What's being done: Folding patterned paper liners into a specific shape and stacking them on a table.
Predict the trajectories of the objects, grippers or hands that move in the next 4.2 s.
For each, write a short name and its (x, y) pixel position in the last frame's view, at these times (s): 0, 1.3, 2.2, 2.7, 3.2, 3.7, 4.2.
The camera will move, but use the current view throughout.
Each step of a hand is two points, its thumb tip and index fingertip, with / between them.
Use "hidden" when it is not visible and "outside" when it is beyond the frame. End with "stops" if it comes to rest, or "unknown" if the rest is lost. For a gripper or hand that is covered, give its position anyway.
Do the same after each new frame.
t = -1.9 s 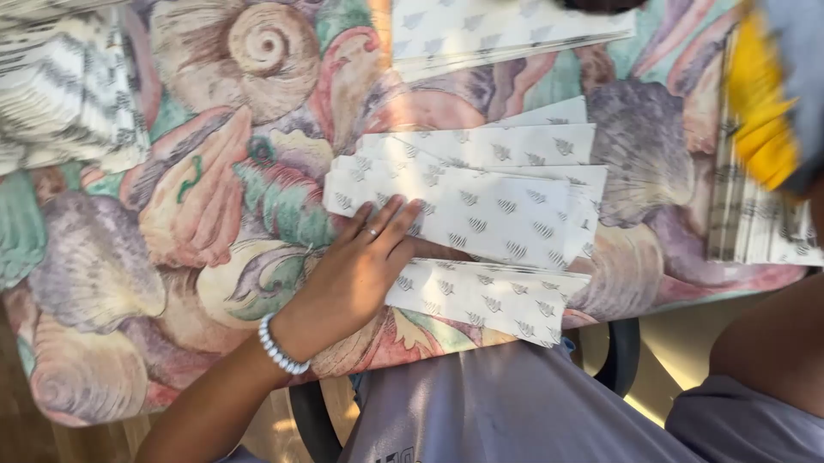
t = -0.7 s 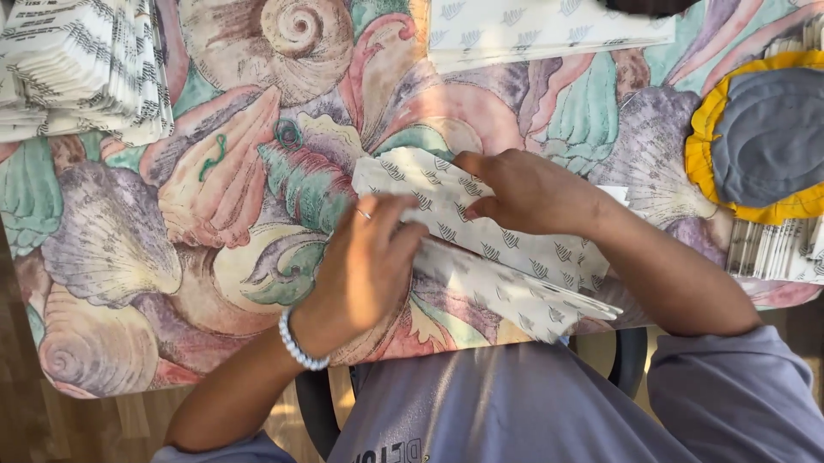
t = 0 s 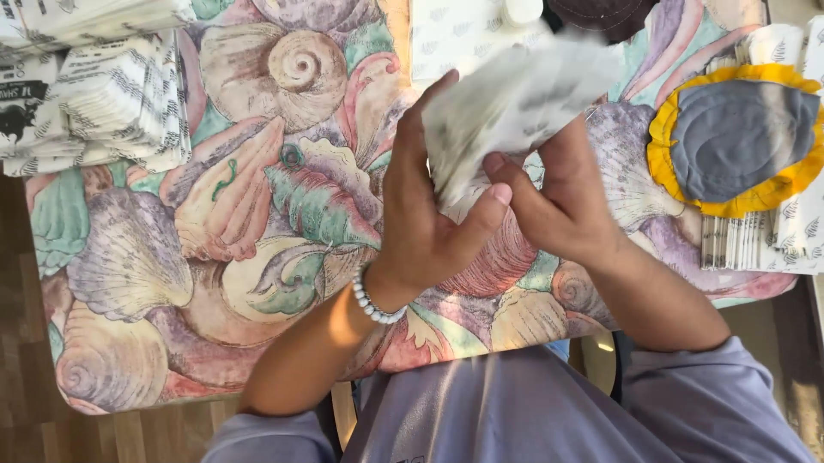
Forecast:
bunch of white leaf-patterned paper liners: (496, 116) (439, 148) (424, 188) (426, 189) (426, 188) (422, 191) (410, 178)
left hand: (500, 179)/(441, 82) (439, 196)/(436, 174) (416, 200)/(407, 193) (422, 199)/(413, 195) (422, 197)/(412, 196) (422, 204)/(412, 201) (396, 194)/(390, 184)
right hand: (507, 149)/(527, 73) (517, 180)/(483, 139) (470, 172)/(471, 148) (482, 189)/(477, 155) (472, 179)/(467, 152) (457, 202)/(453, 157) (490, 182)/(487, 154)

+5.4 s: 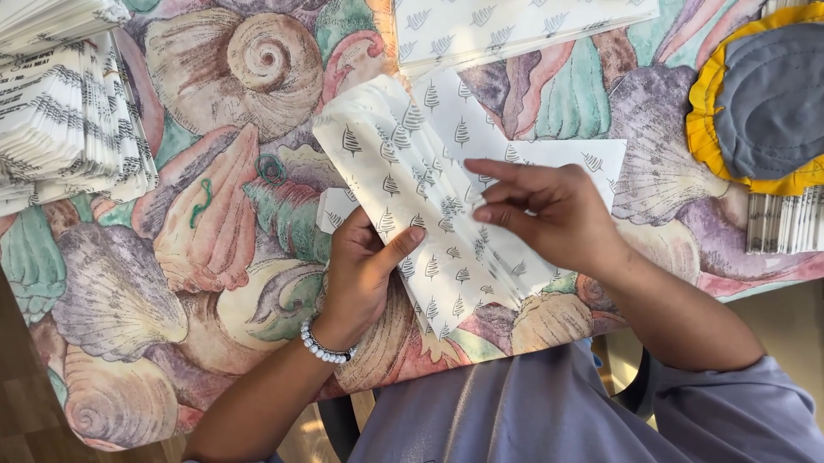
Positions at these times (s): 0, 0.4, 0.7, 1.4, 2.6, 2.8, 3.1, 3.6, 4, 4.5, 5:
bunch of white leaf-patterned paper liners: (422, 208) (416, 206) (414, 208) (417, 210) (424, 218) (422, 218) (421, 209) (353, 324) (415, 243) (415, 238) (444, 211)
left hand: (420, 224)/(405, 217) (420, 231)/(413, 208) (415, 226)/(409, 205) (419, 231)/(411, 212) (425, 236)/(414, 229) (425, 236)/(414, 235) (427, 235)/(422, 222) (319, 296)/(366, 307) (396, 269)/(400, 242) (397, 257)/(381, 225) (439, 219)/(380, 167)
right hand: (481, 216)/(474, 159) (472, 224)/(462, 172) (500, 193)/(500, 132) (498, 193)/(512, 122) (510, 184)/(517, 128) (503, 188)/(520, 112) (477, 225)/(474, 170) (498, 180)/(539, 96) (463, 223)/(489, 123) (459, 217)/(451, 155) (464, 199)/(451, 157)

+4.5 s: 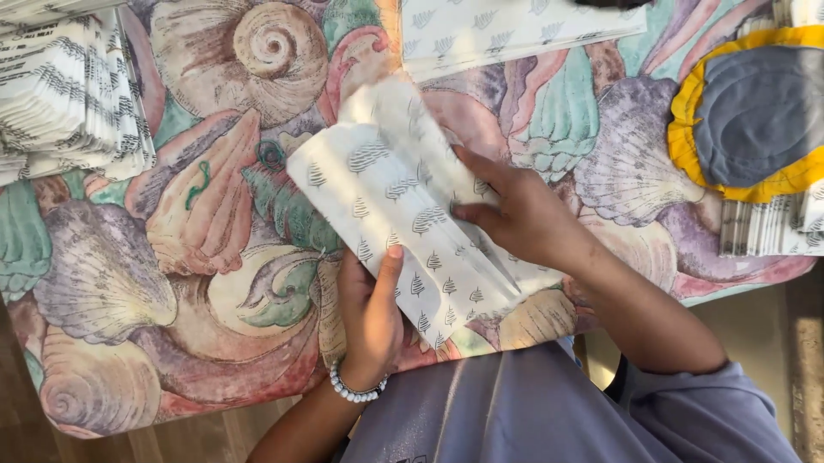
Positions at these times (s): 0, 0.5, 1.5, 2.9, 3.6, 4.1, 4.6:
bunch of white leaf-patterned paper liners: (412, 225) (441, 200) (437, 201) (437, 199) (436, 201) stops
left hand: (395, 241)/(379, 212) (436, 207)/(381, 156) (434, 212)/(432, 184) (428, 230)/(419, 194) (427, 230)/(421, 198) stops
right hand: (455, 207)/(450, 148) (462, 189)/(450, 149) (495, 180)/(490, 127) (487, 218)/(486, 163) (485, 206)/(488, 144) (497, 161)/(526, 102) (505, 167)/(517, 108)

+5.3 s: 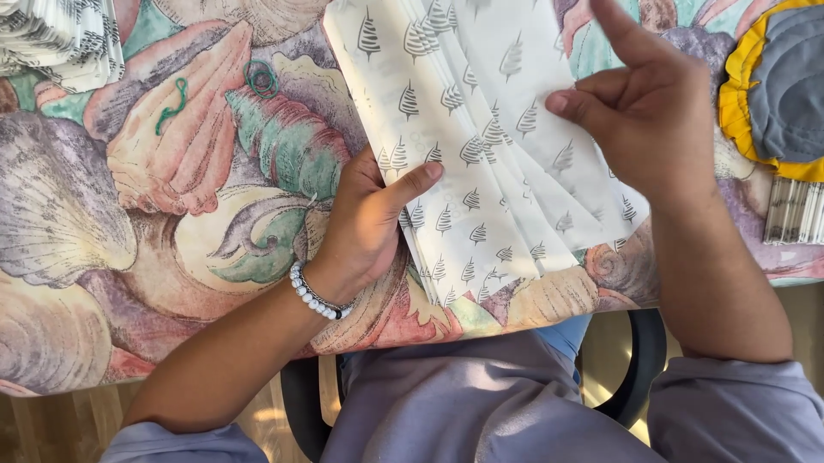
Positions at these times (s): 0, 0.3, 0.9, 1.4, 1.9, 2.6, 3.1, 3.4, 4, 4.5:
bunch of white leaf-patterned paper liners: (448, 148) (450, 147) (447, 150) (445, 150) (452, 151) (439, 149) (446, 144) (468, 146) (485, 216) (482, 212)
left hand: (440, 169)/(439, 140) (443, 172)/(437, 140) (441, 171)/(437, 144) (440, 171)/(436, 144) (447, 175)/(438, 142) (424, 162)/(419, 130) (427, 144)/(356, 73) (446, 130)/(426, 88) (433, 204)/(426, 166) (448, 199)/(440, 163)
right hand: (545, 101)/(592, 5) (515, 161)/(533, 67) (544, 110)/(560, 36) (520, 97)/(560, 11) (490, 167)/(489, 107) (520, 103)/(526, 46) (551, 97)/(545, 28) (503, 143)/(512, 96) (512, 127)/(556, 33) (503, 139)/(521, 55)

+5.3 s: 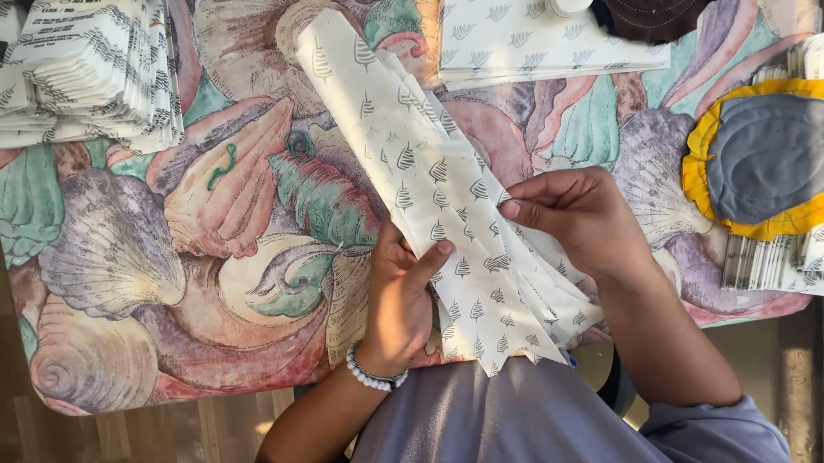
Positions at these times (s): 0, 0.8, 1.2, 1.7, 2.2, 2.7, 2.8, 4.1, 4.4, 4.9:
bunch of white leaf-patterned paper liners: (438, 206) (429, 224) (432, 221) (428, 226) (427, 221) (430, 221) (435, 218) (440, 245) (427, 240) (422, 244)
left hand: (453, 241)/(423, 205) (430, 240)/(421, 225) (431, 234)/(424, 227) (422, 238)/(415, 230) (428, 241)/(414, 224) (430, 240)/(414, 222) (433, 242)/(420, 228) (423, 260)/(425, 248) (414, 255)/(407, 247) (412, 260)/(396, 254)
right hand: (505, 207)/(505, 193) (491, 218)/(499, 175) (512, 215)/(516, 175) (505, 232)/(510, 171) (495, 239)/(491, 186) (505, 218)/(510, 157) (492, 235)/(488, 177) (513, 209)/(515, 197) (486, 231)/(476, 185) (488, 220)/(498, 160)

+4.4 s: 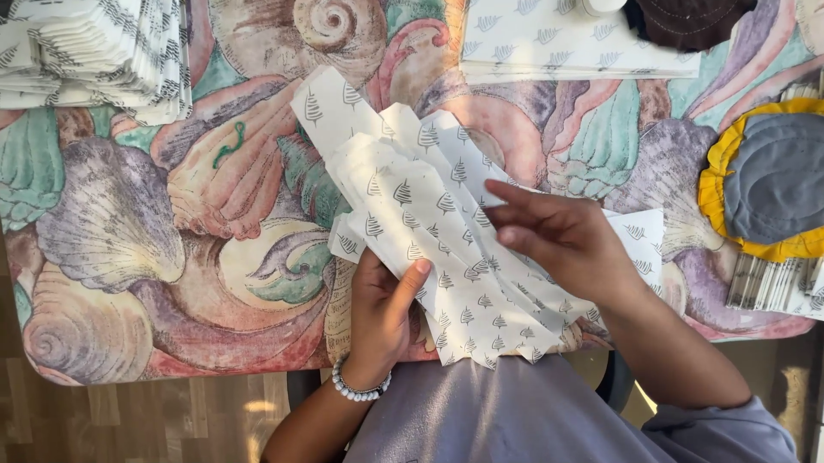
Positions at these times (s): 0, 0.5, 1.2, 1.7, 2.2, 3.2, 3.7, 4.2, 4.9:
bunch of white leaf-patterned paper liners: (438, 238) (432, 242) (439, 255) (410, 275) (421, 264) (425, 252) (429, 261) (427, 262) (432, 266)
left hand: (424, 254)/(416, 244) (420, 258)/(404, 250) (418, 253)/(405, 244) (397, 277)/(388, 243) (399, 269)/(390, 240) (411, 251)/(405, 241) (411, 259)/(401, 235) (411, 266)/(406, 238) (414, 265)/(408, 238)
right hand: (497, 233)/(491, 185) (500, 222)/(516, 161) (520, 223)/(533, 170) (529, 217)/(552, 151) (499, 216)/(507, 160) (475, 258)/(470, 217) (521, 226)/(544, 158) (475, 265)/(475, 220) (474, 262)/(471, 219)

